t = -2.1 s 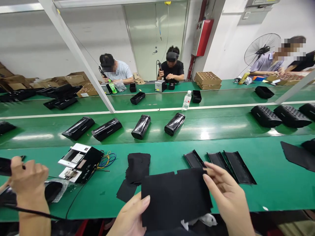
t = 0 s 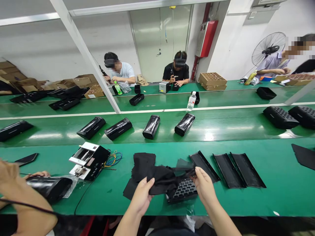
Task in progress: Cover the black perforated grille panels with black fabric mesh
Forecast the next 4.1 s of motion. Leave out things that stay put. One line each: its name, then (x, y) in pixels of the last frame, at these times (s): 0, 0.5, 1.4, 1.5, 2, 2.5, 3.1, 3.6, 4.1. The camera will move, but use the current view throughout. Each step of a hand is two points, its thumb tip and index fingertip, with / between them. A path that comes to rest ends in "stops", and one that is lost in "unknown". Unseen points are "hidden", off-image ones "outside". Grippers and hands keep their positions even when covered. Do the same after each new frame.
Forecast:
small stack of black fabric sheets: (161, 180) (157, 181) (147, 182) (147, 182) (147, 182) (147, 182) (147, 182) (147, 182) hidden
black fabric mesh sheet: (185, 170) (205, 166) (175, 177) (175, 177) (177, 181) (178, 186) (179, 188) (180, 179) (180, 180)
black perforated grille panel: (182, 190) (182, 190) (182, 190) (182, 190) (182, 190) (182, 190) (180, 188) (183, 178) (184, 180)
right hand: (195, 169)/(192, 171) (214, 166)/(210, 162) (196, 174)/(193, 166) (195, 175)/(192, 166) (199, 175)/(194, 169) (190, 176)/(195, 182) (194, 186)/(195, 184) (200, 174)/(201, 172) (205, 174)/(205, 171)

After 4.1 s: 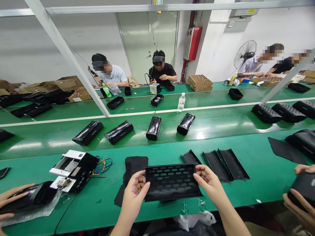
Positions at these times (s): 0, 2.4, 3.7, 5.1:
small stack of black fabric sheets: hidden (141, 185) (147, 184) hidden
black fabric mesh sheet: (172, 182) (201, 167) stops
black perforated grille panel: (172, 182) (201, 167) stops
black fabric mesh sheet: hidden hidden (167, 177) (179, 191)
left hand: (148, 183)/(144, 173) (134, 193)/(132, 190) (155, 203)/(153, 188) (166, 185)/(166, 182)
right hand: (195, 174)/(195, 170) (213, 170)/(215, 167) (174, 175)/(172, 170) (203, 173)/(187, 163)

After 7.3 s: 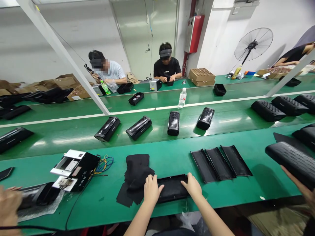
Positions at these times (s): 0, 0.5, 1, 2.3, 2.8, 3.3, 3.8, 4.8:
black fabric mesh sheet: (172, 187) (173, 188) (172, 183) (172, 180) (174, 178) (180, 179) (182, 180) (183, 177)
black perforated grille panel: (172, 188) (172, 190) (172, 183) (172, 180) (173, 178) (178, 178) (180, 180) (181, 177)
left hand: (159, 184)/(156, 177) (163, 183)/(161, 185) (163, 179)/(161, 178) (162, 177)/(160, 172) (162, 176)/(160, 164) (160, 171)/(159, 157) (159, 173)/(158, 159) (161, 168)/(162, 161)
right hand: (184, 181)/(186, 178) (185, 178)/(184, 178) (187, 184)/(183, 176) (184, 176)/(183, 173) (189, 175)/(187, 167) (201, 168)/(197, 159) (208, 169)/(201, 156) (204, 171)/(203, 173)

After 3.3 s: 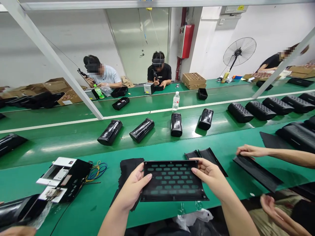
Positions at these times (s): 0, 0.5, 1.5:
right hand: (193, 169)/(189, 161) (198, 170)/(193, 157) (196, 172)/(195, 175)

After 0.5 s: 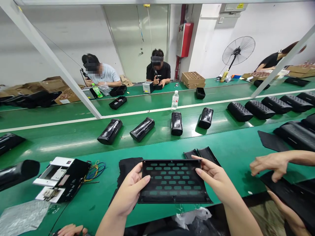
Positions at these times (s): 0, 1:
right hand: (197, 169)/(192, 156) (195, 171)/(194, 174)

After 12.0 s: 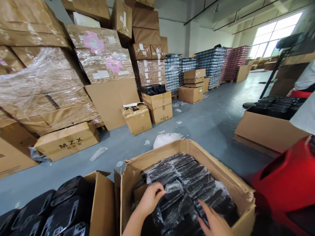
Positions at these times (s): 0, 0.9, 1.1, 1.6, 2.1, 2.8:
clear plastic wrap: (172, 191) (195, 188) (191, 189) (190, 193) (189, 191) (176, 212)
black part in clear plastic wrap: (165, 206) (167, 210) (170, 201) (167, 194) (165, 189) (167, 183)
left hand: (165, 192)/(164, 196) (153, 220)/(157, 203) (166, 228)/(170, 202) (159, 203)/(160, 194) (159, 188)/(161, 188) (155, 180)/(162, 174)
right hand: (198, 213)/(192, 195) (211, 192)/(209, 188) (206, 194)/(204, 190) (206, 195)/(202, 192) (203, 194)/(200, 192) (193, 211)/(187, 212)

